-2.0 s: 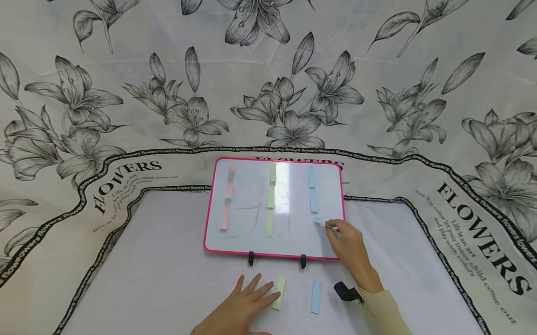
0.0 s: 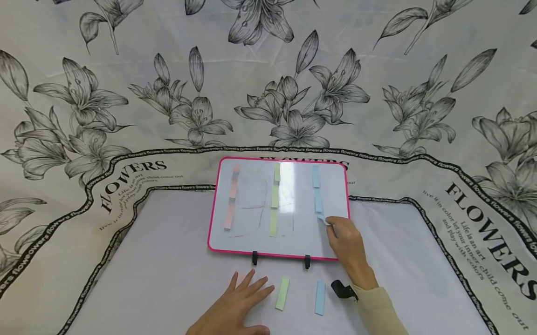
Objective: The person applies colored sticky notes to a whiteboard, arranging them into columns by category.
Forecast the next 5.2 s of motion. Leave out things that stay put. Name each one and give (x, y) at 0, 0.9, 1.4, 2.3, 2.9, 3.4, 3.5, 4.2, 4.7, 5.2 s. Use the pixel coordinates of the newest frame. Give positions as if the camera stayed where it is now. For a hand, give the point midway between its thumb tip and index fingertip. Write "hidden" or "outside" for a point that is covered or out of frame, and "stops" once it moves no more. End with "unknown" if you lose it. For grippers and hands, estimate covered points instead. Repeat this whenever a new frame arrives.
left hand: (280, 307) (284, 297) (297, 274) (319, 242) (329, 238) (328, 234) unknown
right hand: (337, 222) (331, 230) (330, 238) (331, 246) (331, 248) (330, 249) stops

